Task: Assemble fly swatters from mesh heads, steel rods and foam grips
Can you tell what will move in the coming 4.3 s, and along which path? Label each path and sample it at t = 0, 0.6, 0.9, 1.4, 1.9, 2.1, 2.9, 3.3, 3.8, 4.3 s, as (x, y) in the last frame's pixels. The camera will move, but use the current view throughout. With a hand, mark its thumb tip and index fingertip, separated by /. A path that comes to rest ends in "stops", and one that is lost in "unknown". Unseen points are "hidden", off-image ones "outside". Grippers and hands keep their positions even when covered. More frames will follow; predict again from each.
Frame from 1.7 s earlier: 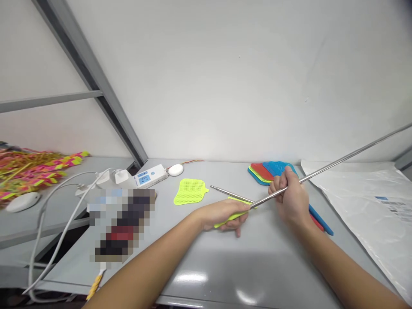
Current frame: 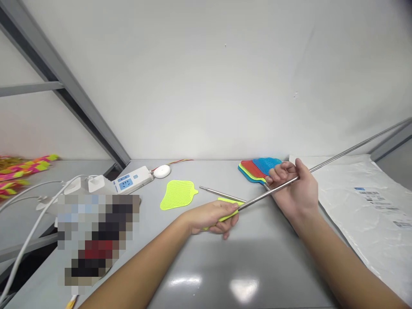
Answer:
lime green telescopic fly swatter: (322, 165) (342, 166) (351, 160) (338, 158) (325, 161) (324, 162) (293, 173) (288, 178) (275, 182) (271, 190)
left hand: (241, 204)/(233, 225) (221, 183)/(234, 211) (224, 187)/(244, 213) (232, 192)/(241, 212) (232, 194)/(236, 209) (229, 191)/(234, 209) (231, 193)/(233, 208) (230, 194)/(232, 206) (228, 191)/(227, 206) (231, 193)/(227, 209)
right hand: (296, 158)/(289, 169) (303, 155)/(301, 177) (296, 161)/(278, 181) (255, 175)/(238, 182) (297, 154)/(286, 163) (269, 166)/(247, 175) (268, 164)/(249, 172) (304, 153)/(288, 155) (277, 163)/(253, 167) (261, 175)/(236, 181)

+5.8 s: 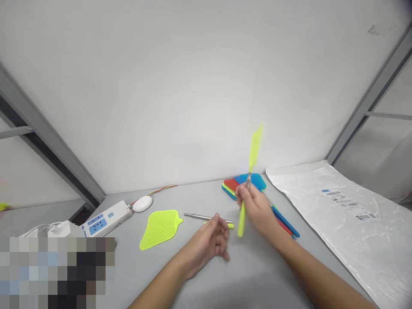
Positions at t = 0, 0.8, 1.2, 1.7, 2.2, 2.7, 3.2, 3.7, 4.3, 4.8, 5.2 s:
lime green telescopic fly swatter: (248, 182) (256, 200) (255, 204) stops
telescopic steel rod: (207, 218) (207, 218) (207, 218) (206, 209) (205, 201) (164, 210) (169, 211) (174, 208) (189, 211) (189, 217) (188, 218)
lime green foam grip: (229, 226) (229, 226) (229, 226) (211, 230) (217, 216) (203, 231) (204, 233) (207, 232) (209, 229) (208, 233) (201, 235)
left hand: (217, 214)/(227, 228) (210, 216)/(205, 228) (188, 201)/(187, 209) (209, 224)/(211, 218) (203, 210)/(202, 202) (167, 203)/(173, 206) (176, 203)/(179, 209) (176, 203)/(181, 207) (192, 209)/(202, 206) (181, 203)/(194, 214) (186, 204)/(197, 217)
right hand: (242, 187)/(238, 198) (259, 196)/(262, 203) (229, 207)/(230, 204) (220, 227)/(220, 226) (220, 214)/(220, 212) (210, 229)/(208, 231) (210, 231)/(208, 236) (211, 232)/(209, 237) (211, 229)/(210, 234) (210, 233)/(208, 239) (204, 233)/(209, 243)

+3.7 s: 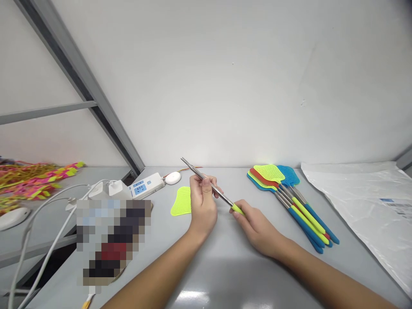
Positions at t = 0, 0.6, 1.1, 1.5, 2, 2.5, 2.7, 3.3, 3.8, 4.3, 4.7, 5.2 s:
lime green mesh swatter head: (183, 202) (183, 202) (183, 202) (183, 202) (183, 202) (191, 193) (191, 211) (205, 216) (216, 217) (228, 216) (221, 188) (197, 181)
telescopic steel rod: (207, 181) (221, 186) (221, 193) (219, 193) (275, 183) (270, 195) (268, 192) (260, 189) (266, 192) (249, 201) (253, 202) (230, 210)
lime green foam grip: (239, 210) (241, 207) (239, 211) (233, 211) (253, 215) (249, 216) (248, 215) (246, 213) (250, 218) (264, 251) (238, 249) hidden
left hand: (207, 178)/(209, 183) (221, 187)/(230, 186) (210, 180)/(221, 192) (215, 181)/(224, 196) (221, 181)/(226, 178) (212, 198)/(204, 191) (216, 199)/(206, 199) (225, 188)/(217, 200) (214, 184)/(216, 188) (225, 193)/(223, 180) (232, 193)/(242, 190) (203, 180)/(202, 168)
right hand: (236, 212)/(233, 217) (236, 210)/(234, 214) (235, 213)/(231, 218) (229, 212)/(233, 221) (269, 182)/(269, 199) (269, 176)/(275, 201) (262, 178)/(272, 201) (252, 178)/(260, 199) (256, 182)/(262, 203) (238, 199)/(245, 209) (244, 190)/(244, 198) (232, 212)/(226, 206)

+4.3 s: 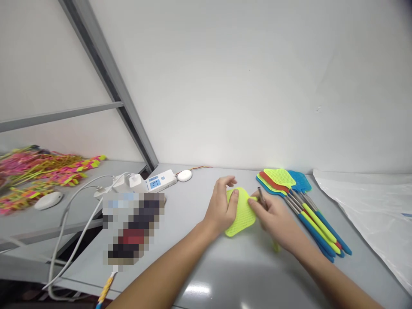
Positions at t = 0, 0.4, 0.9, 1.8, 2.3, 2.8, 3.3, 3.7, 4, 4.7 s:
lime green mesh swatter head: (240, 212) (236, 186) (213, 178) (219, 172) (223, 175) (205, 170) (210, 170) (210, 170) (217, 172) (208, 167)
telescopic steel rod: (263, 200) (270, 200) (246, 207) (248, 205) (249, 204) (234, 196) (235, 196) (235, 196) (237, 204) (231, 200)
lime green foam grip: (276, 245) (254, 240) hidden hidden hidden (248, 207) (246, 207) (245, 206) (260, 248) (262, 249)
left hand: (236, 191)/(235, 179) (243, 193)/(252, 191) (216, 178)/(215, 167) (231, 182)/(238, 180) (237, 186)/(243, 183) (214, 172)/(216, 171) (219, 176)/(225, 178) (225, 180)/(233, 189) (232, 186)/(241, 197) (220, 176)/(228, 186)
right hand: (249, 199)/(255, 208) (255, 190)/(254, 198) (242, 210)/(236, 205) (245, 209)/(236, 202) (247, 207)/(242, 206) (247, 208)/(251, 221) (245, 208)/(244, 220) (244, 206)/(244, 219) (238, 211)/(241, 224) (236, 210)/(243, 227)

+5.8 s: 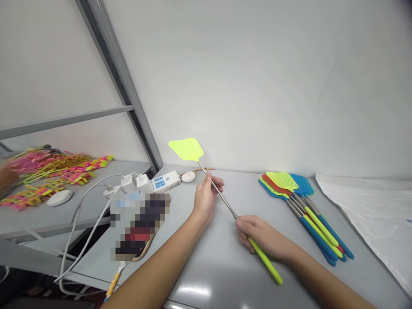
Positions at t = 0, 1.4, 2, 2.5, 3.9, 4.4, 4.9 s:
lime green mesh swatter head: (187, 149) (168, 125) (159, 123) (133, 111) (176, 85) (166, 102) (152, 128)
telescopic steel rod: (221, 195) (229, 190) (224, 186) (225, 182) (246, 176) (247, 192) (246, 206)
lime green foam grip: (265, 260) (308, 270) hidden hidden (361, 264) (356, 276) (351, 288)
left hand: (211, 172)/(219, 184) (231, 185)/(244, 197) (219, 173)/(227, 187) (207, 162)/(220, 174) (281, 192)/(285, 203) (268, 198)/(278, 214) (261, 200)/(278, 220)
right hand: (236, 221)/(247, 239) (250, 208)/(247, 221) (257, 215)/(265, 233) (319, 251)/(322, 267) (358, 267)/(347, 259) unknown

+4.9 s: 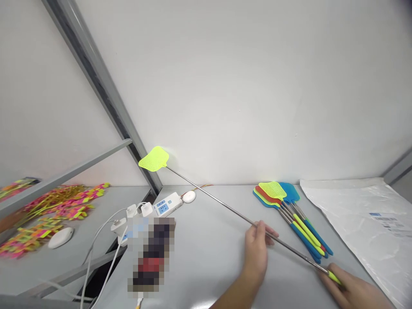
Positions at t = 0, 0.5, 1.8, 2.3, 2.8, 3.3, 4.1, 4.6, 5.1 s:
lime green mesh swatter head: (154, 159) (138, 139) (139, 144) (155, 136) (199, 148) (199, 175) (225, 197) (232, 216) (225, 228)
telescopic steel rod: (246, 220) (217, 198) (209, 204) (222, 202) (245, 209) (247, 222) (261, 233) (265, 243) (256, 247)
lime green foam grip: (335, 278) (304, 262) (279, 258) (282, 258) (283, 255) (281, 257) (279, 254) (281, 257) (277, 260)
left hand: (259, 218)/(274, 233) (248, 214)/(259, 225) (224, 214)/(235, 208) (244, 213)/(254, 219) (263, 222)/(270, 218) (245, 209)/(252, 217) (234, 207)/(235, 204) (241, 223)/(240, 219) (216, 233)/(215, 226)
right hand: (320, 276)/(328, 283) (295, 258)/(304, 267) (269, 253)/(280, 266) (270, 251)/(282, 263) (271, 249)/(284, 263) (270, 250)/(280, 264) (269, 248)/(278, 262) (270, 251)/(273, 256) (268, 256)/(266, 257)

